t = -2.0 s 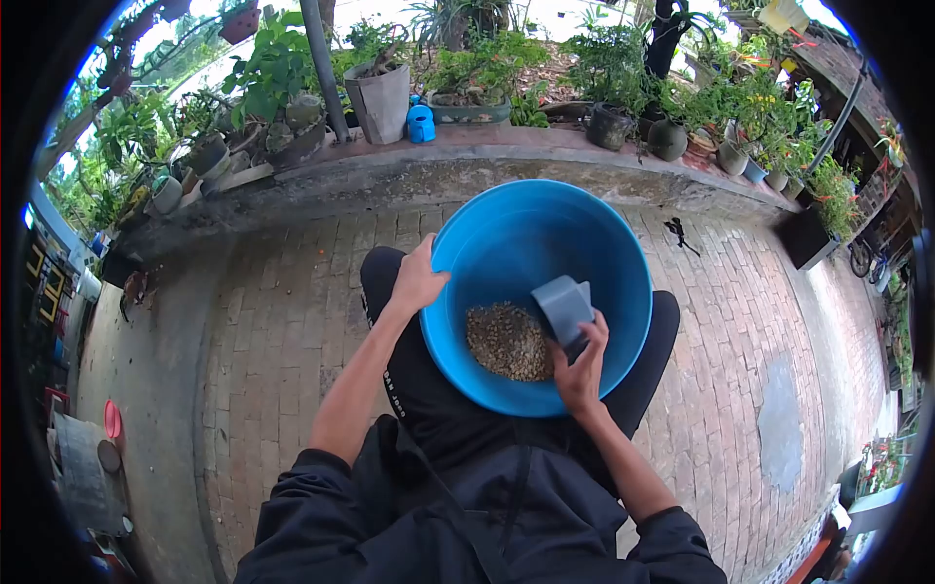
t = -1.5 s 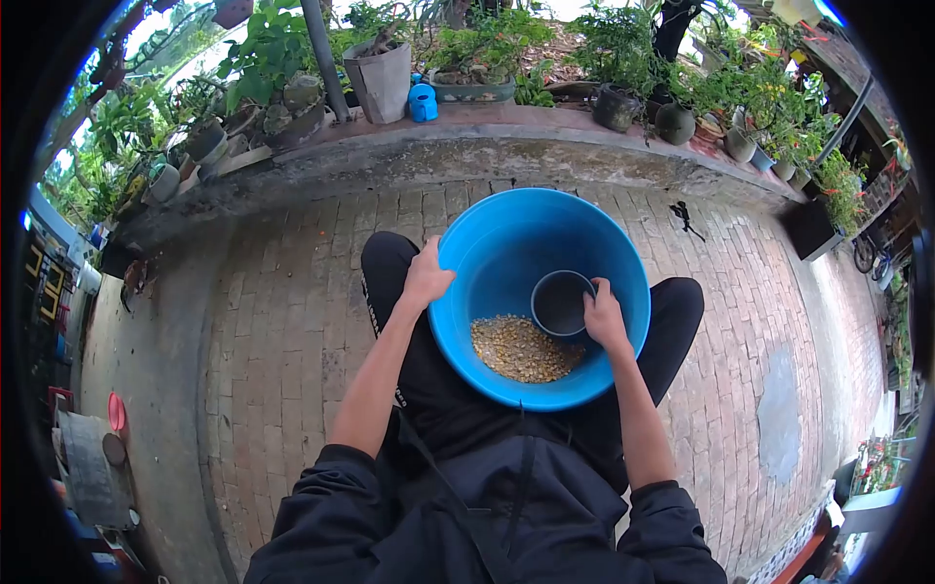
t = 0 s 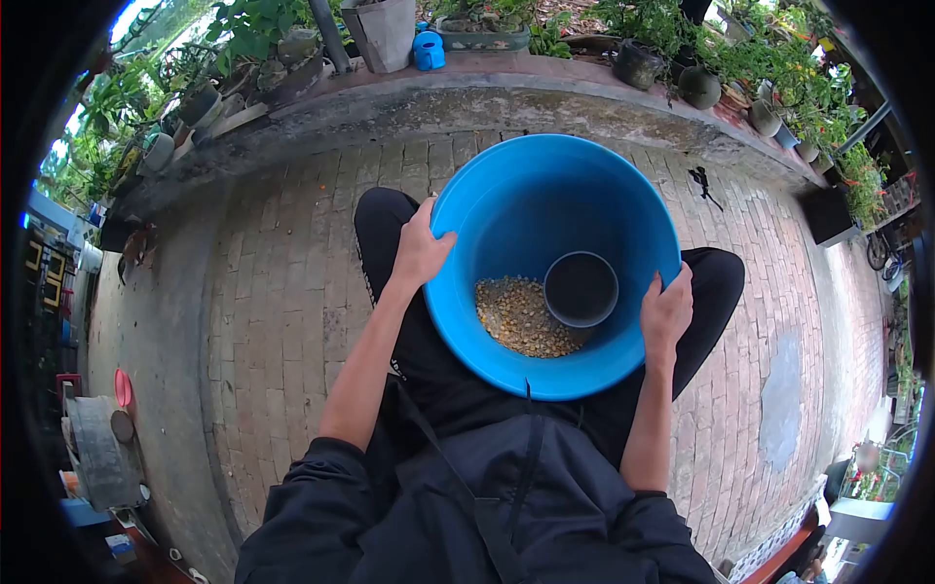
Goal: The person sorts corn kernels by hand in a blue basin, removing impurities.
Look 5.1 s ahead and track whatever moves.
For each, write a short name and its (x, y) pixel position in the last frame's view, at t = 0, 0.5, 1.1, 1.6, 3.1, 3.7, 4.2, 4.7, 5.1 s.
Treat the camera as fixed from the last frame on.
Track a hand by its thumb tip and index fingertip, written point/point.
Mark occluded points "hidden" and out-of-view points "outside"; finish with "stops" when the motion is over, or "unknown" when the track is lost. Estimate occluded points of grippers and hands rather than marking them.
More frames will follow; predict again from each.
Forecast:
gray plastic cup: (580, 289) (580, 289) (597, 274) (600, 281) (585, 299) (582, 285) stops
left hand: (451, 232)/(443, 205) (508, 236)/(512, 214) (553, 246)/(551, 253) (560, 299)/(551, 279) (499, 273)/(525, 270) (496, 264)/(521, 257) stops
right hand: (660, 275)/(678, 262) (651, 274)/(673, 261) (600, 285)/(616, 256) (603, 277)/(611, 262) (571, 307)/(581, 301) (558, 377)/(565, 358) (554, 345)/(560, 333) (534, 302)/(535, 291) (569, 294)/(570, 288)

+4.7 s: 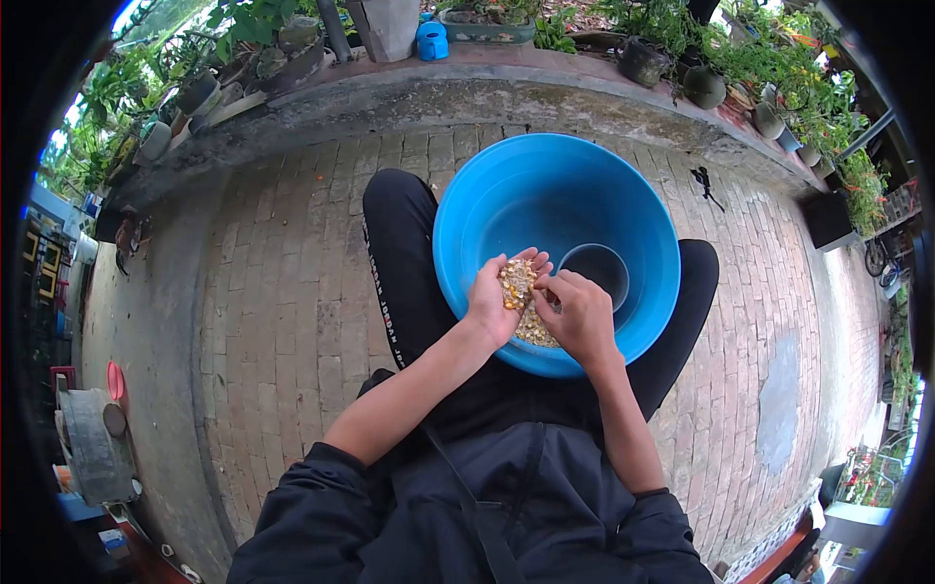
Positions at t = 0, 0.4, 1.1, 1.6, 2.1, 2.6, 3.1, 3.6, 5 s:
right hand: (541, 296)/(542, 285) (579, 288)/(579, 282) (611, 276)/(611, 274) (532, 317)/(537, 307) (528, 317)/(532, 309) (531, 315)/(533, 304) (594, 279)/(595, 279) (541, 308)/(545, 299) (602, 278)/(601, 276)

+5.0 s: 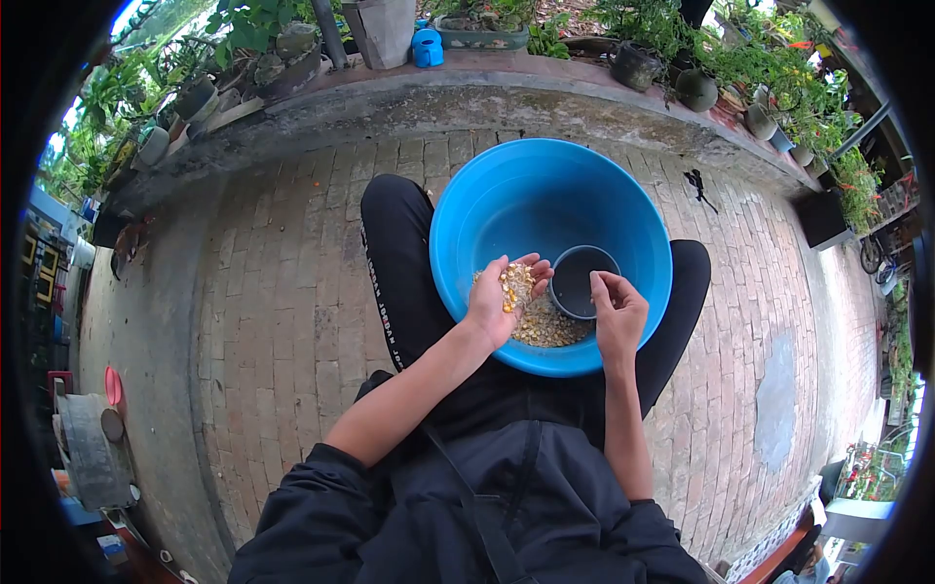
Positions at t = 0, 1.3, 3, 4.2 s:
right hand: (594, 277)/(593, 276) (587, 284)/(590, 279) (520, 317)/(524, 310) (529, 318)/(532, 308)

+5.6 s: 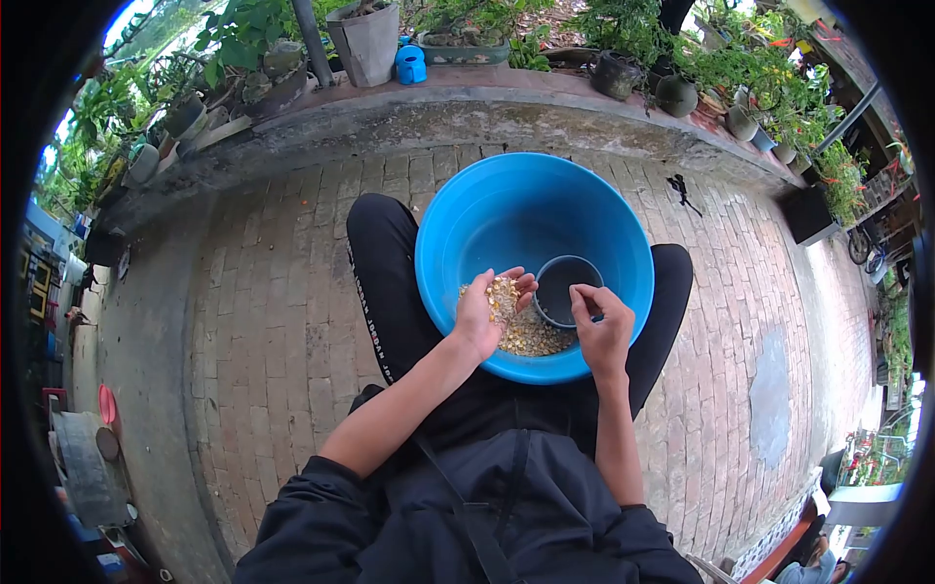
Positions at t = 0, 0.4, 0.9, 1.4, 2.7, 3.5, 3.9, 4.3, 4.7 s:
right hand: (575, 294)/(576, 289) (507, 327)/(509, 318) (498, 326)/(502, 316) (500, 326)/(500, 312) (550, 303)/(551, 296) (525, 302)/(529, 293) stops

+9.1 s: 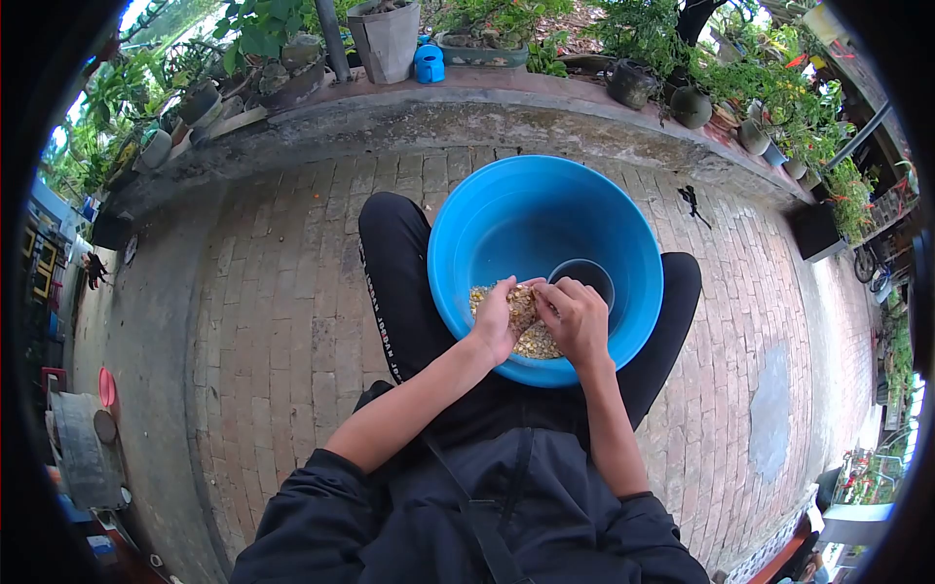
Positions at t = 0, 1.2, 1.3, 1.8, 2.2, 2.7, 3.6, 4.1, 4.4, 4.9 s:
right hand: (542, 297)/(543, 290) (599, 277)/(600, 280) (600, 277)/(601, 281) (545, 316)/(546, 306) (540, 320)/(542, 311) (540, 321)/(541, 311) (539, 325)/(542, 318) (536, 328)/(537, 318) (540, 327)/(540, 317) (558, 308)/(560, 301)

